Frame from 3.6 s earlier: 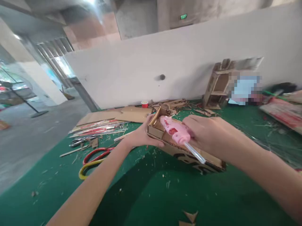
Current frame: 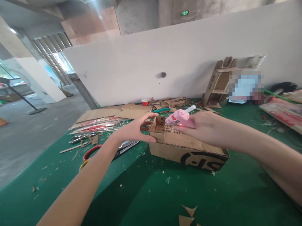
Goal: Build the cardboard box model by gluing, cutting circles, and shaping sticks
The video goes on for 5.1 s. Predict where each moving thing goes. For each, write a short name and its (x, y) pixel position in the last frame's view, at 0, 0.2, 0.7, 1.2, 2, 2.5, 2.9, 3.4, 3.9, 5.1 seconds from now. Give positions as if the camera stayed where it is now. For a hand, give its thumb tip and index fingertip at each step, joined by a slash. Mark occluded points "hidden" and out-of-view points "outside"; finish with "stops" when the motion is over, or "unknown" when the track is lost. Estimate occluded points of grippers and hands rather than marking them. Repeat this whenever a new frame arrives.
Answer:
pink hot glue gun: (180, 119) (183, 118) (181, 117) (173, 119) (174, 119) (172, 120) (173, 117) (172, 118) (172, 116) (181, 110)
left hand: (155, 141)/(160, 116) (155, 142)/(160, 116) (155, 141)/(159, 114) (155, 143)/(161, 120) (155, 142)/(159, 121) (155, 143)/(161, 121) stops
right hand: (176, 125)/(197, 132) (179, 126)/(201, 133) (178, 127)/(201, 131) (169, 126)/(187, 135) (171, 125)/(182, 136) (169, 127)/(186, 138) (170, 125)/(186, 136) (169, 125)/(186, 136) (169, 123)/(186, 135) (175, 120)/(191, 132)

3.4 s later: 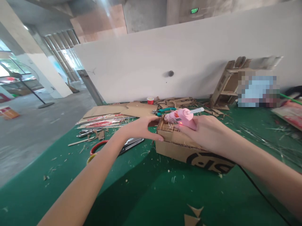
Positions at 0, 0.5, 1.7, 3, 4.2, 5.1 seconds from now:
cardboard box model: (193, 148) (192, 148) (193, 147) (185, 139) (184, 146) (185, 147)
pink hot glue gun: (182, 117) (182, 115) (192, 110) hidden (219, 119) (219, 119)
left hand: (162, 141)/(168, 123) (163, 141)/(168, 122) (162, 141)/(169, 122) (163, 127)/(160, 111) (166, 125)/(163, 115) (166, 124)/(164, 116)
right hand: (177, 125)/(195, 136) (178, 122)/(195, 135) (185, 119)/(201, 132) unknown

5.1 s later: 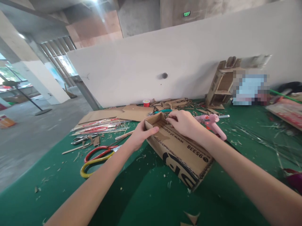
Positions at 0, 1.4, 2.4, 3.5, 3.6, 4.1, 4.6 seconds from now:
cardboard box model: (179, 151) (153, 135) (179, 129) (160, 131) stops
left hand: (159, 128)/(158, 119) (116, 120)/(130, 100) (174, 152)/(171, 118) (175, 140)/(169, 133) (177, 144)/(173, 130) (180, 139)/(179, 134) (180, 139)/(179, 133)
right hand: (169, 119)/(172, 125) (179, 151)/(162, 114) (202, 122)/(189, 125) (194, 140)/(192, 126) (189, 144)/(189, 129) (193, 141)/(190, 137) (193, 140)/(191, 142)

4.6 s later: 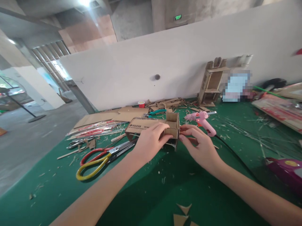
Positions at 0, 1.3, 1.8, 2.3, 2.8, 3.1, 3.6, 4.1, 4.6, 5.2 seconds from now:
pink hot glue gun: (200, 118) (219, 163) (211, 163) (209, 165) (209, 169) (212, 173) (209, 168) (210, 163) (209, 168) (210, 165)
right hand: (182, 136)/(181, 138) (212, 155)/(207, 152) (213, 162)/(205, 160) (212, 163)/(208, 167) (213, 168)/(208, 169) (215, 171)/(211, 171) (204, 171)/(207, 169) (201, 166)/(210, 167) (205, 169)/(210, 171) (205, 166)/(209, 169)

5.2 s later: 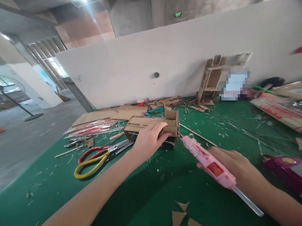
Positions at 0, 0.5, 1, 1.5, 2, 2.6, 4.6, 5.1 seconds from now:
pink hot glue gun: (209, 162) (215, 162) (207, 149) (201, 138) (198, 138) (195, 151) hidden (187, 171)
left hand: (169, 134)/(168, 127) (167, 135)/(167, 123) (149, 120)/(157, 120) (144, 118)/(147, 118) (144, 120)/(147, 119) (144, 120)/(147, 119) (145, 119)/(148, 118) (152, 118)/(148, 121)

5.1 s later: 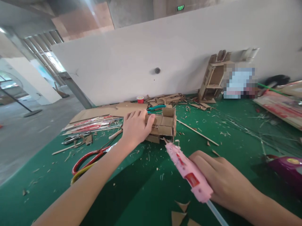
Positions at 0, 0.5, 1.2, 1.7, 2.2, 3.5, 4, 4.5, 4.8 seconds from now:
cardboard box model: (152, 124) (153, 124) (153, 124) (152, 124) (153, 127) (165, 132) (156, 125) stops
pink hot glue gun: (188, 171) (179, 164) (185, 165) (194, 167) (231, 181) (206, 136) (213, 157) (190, 156) (188, 158)
left hand: (153, 115)/(148, 118) (153, 115)/(148, 118) (153, 116)/(148, 118) (152, 116)/(148, 118) (153, 116)/(149, 117) (157, 153)/(158, 144) (138, 130)/(146, 127) unknown
right hand: (191, 170)/(190, 171) (181, 167)/(185, 167) (188, 168)/(192, 170) (198, 170)/(199, 173) (217, 170)/(214, 161) (196, 138)/(188, 141) (199, 162)/(193, 169) (180, 159)/(187, 167) (177, 160)/(186, 166)

